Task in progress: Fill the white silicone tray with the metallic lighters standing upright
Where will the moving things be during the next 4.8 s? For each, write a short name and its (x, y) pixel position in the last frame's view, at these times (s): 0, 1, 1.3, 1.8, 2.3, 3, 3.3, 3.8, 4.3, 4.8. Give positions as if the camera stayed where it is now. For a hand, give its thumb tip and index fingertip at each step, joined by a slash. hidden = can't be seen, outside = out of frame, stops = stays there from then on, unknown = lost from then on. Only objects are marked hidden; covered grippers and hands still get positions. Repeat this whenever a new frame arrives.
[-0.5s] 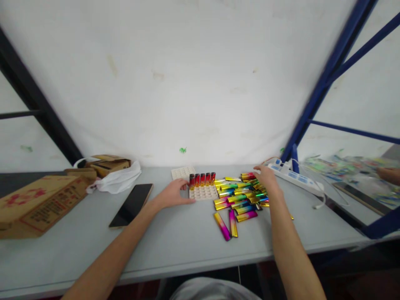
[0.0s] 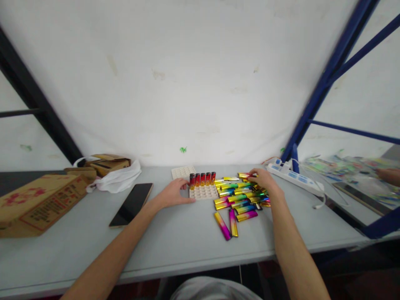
red-gold metallic lighter: (250, 177) (228, 175) (220, 175) (215, 176) (197, 181) stops
red-gold metallic lighter: (245, 175) (245, 175) (245, 175) (245, 175) (245, 175) (245, 175) (243, 175) (235, 160) (216, 171) (215, 180)

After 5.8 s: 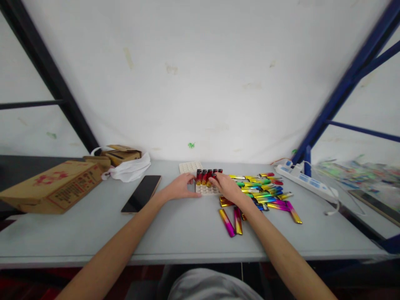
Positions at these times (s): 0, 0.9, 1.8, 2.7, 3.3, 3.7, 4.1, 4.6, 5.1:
red-gold metallic lighter: (267, 175) (267, 175) (260, 160) (221, 173) (224, 175) (220, 173) (214, 176) stops
right hand: (210, 178)/(213, 181) (236, 165)/(236, 171) (257, 158)/(255, 159) (216, 170)/(218, 179) (217, 173)/(221, 182) (216, 173)/(217, 179) (215, 176)/(217, 180) (246, 170)/(245, 172) (279, 185)/(277, 184)

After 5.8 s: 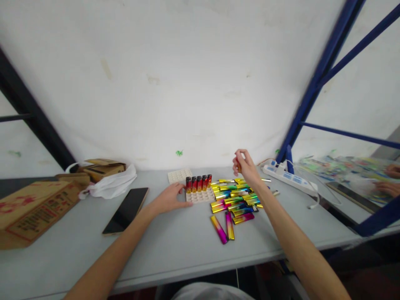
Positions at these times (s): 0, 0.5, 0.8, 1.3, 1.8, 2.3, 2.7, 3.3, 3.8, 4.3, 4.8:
red-gold metallic lighter: (238, 165) (221, 178) (212, 184) (213, 180) (209, 182) stops
gold gradient metallic lighter: hidden hidden hidden hidden hidden hidden (223, 181) (220, 182) (218, 182) (221, 169) (218, 173)

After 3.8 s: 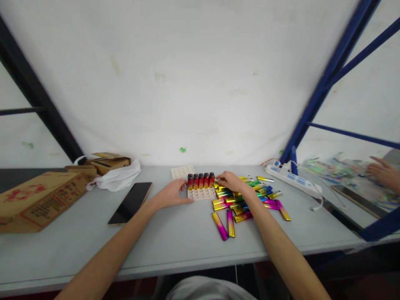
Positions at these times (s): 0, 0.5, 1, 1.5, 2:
gold gradient metallic lighter: (220, 180) (224, 167) (221, 170) (216, 180) (216, 180)
right hand: (218, 181)/(217, 181) (227, 165)/(226, 166) (216, 168)/(216, 173) (210, 178)/(214, 187) (209, 178)/(213, 186)

